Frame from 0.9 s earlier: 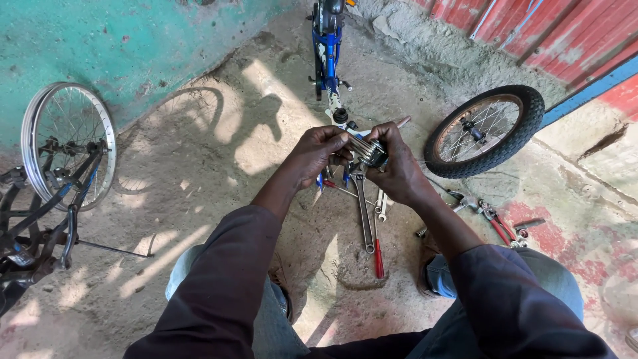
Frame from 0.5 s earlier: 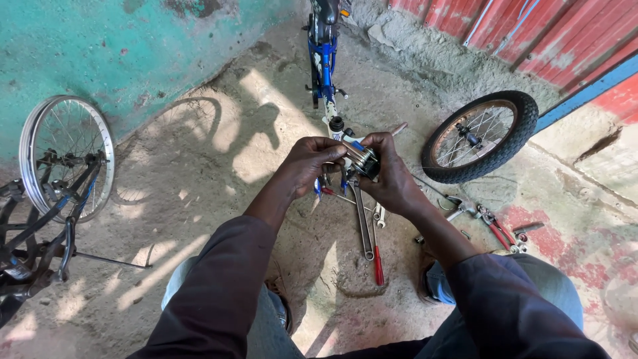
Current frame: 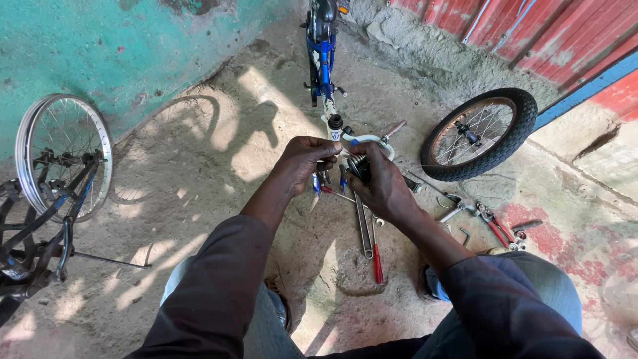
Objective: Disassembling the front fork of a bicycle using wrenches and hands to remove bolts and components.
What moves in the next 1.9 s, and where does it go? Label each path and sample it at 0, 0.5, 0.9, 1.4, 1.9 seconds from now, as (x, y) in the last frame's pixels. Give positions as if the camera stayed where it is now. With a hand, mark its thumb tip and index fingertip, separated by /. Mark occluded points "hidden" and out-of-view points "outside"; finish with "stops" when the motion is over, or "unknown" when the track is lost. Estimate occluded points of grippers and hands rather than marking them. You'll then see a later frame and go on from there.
left hand: (341, 147)/(337, 149) (343, 155)/(347, 151) (344, 146)/(341, 156) (344, 162)/(344, 162) (356, 157)/(350, 162)
right hand: (350, 179)/(352, 152) (357, 173)/(363, 149) (351, 175)/(358, 155) (352, 165)/(356, 165) (342, 184)/(349, 175)

